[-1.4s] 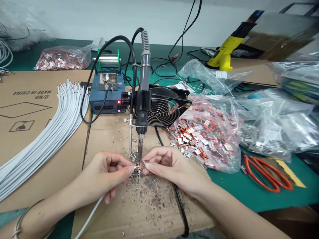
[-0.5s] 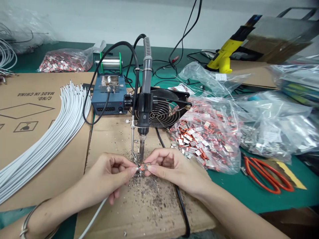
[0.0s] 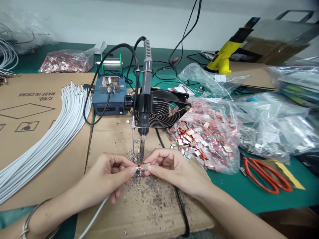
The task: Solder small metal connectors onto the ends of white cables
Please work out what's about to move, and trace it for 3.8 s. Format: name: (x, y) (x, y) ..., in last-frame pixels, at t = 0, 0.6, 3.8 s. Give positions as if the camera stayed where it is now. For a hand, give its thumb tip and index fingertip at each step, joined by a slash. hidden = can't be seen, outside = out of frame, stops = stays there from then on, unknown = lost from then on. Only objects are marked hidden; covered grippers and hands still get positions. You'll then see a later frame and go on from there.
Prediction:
right hand: (146, 170)/(145, 167) (143, 176)/(143, 169) outside

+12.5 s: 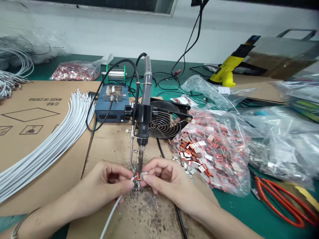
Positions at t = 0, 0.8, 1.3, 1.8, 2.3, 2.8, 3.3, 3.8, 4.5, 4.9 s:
white cable: (111, 214) (112, 210) (109, 213) (101, 217) (101, 216) (99, 218) (99, 219) (99, 217) (102, 213) (103, 214)
small metal and orange connector: (143, 176) (143, 175) (142, 175) (141, 175) (142, 176) (140, 178) (142, 178) (142, 179) (138, 181) (140, 181)
left hand: (137, 183)/(136, 186) (140, 185)/(136, 187) (137, 182)/(134, 187) (138, 181)/(135, 186) (139, 183)/(137, 188) (138, 182)/(132, 188) (140, 185)/(132, 190) (139, 185)/(133, 190) (138, 184)/(131, 187) (133, 189)/(133, 189)
right hand: (140, 176)/(142, 173) (142, 178)/(142, 173) (139, 176)/(140, 172) (139, 178)/(140, 172) (142, 177)/(142, 175) (141, 187)/(141, 176) (141, 178)/(140, 175) (142, 180)/(142, 177) (140, 181)/(140, 176) (138, 185)/(141, 179)

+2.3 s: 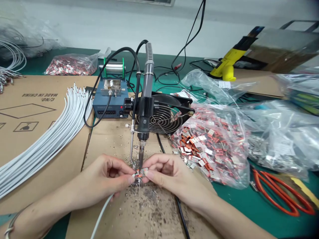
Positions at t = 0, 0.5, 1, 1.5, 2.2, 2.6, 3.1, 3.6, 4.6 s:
white cable: (102, 213) (99, 215) (100, 216) (99, 214) (102, 210) (104, 211) (98, 220) (97, 222) (98, 216)
small metal and orange connector: (143, 172) (140, 174) (143, 174) (143, 175) (139, 177) (141, 177) (139, 175) (141, 176) (139, 177)
left hand: (140, 180)/(137, 183) (139, 178)/(133, 184) (140, 181)/(133, 186) (140, 181)/(133, 186) (138, 179)/(131, 183) (134, 185)/(134, 185) (135, 177)/(132, 183) stops
right hand: (143, 173)/(142, 171) (142, 183)/(141, 172) (142, 174)/(141, 171) (143, 176)/(143, 173) (141, 177)/(140, 172) (139, 181)/(141, 174) (139, 176)/(141, 172) (141, 180)/(142, 174) (139, 184)/(143, 173)

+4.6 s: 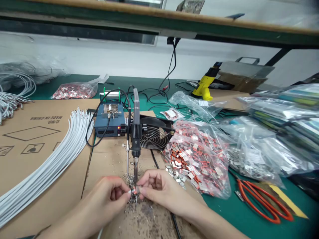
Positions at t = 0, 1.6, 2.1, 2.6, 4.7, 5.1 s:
white cable: hidden (38, 165) (11, 220) outside hidden outside
left hand: (133, 191)/(130, 198) (20, 173)/(31, 173) unknown

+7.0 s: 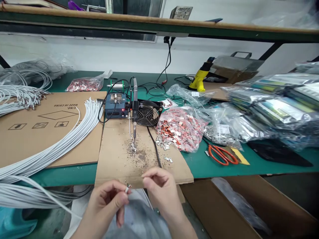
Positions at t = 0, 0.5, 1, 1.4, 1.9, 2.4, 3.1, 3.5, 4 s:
white cable: (62, 205) (133, 180) (122, 158) (106, 168) (111, 160) (111, 161) (114, 155) (110, 163) (108, 161)
small metal and orange connector: hidden hidden hidden (155, 141) (138, 142) stops
right hand: (140, 183)/(140, 182) (135, 180)/(136, 182) (174, 134)/(172, 136) (155, 139)/(154, 141) (136, 140)/(136, 143) (136, 139)/(136, 142) stops

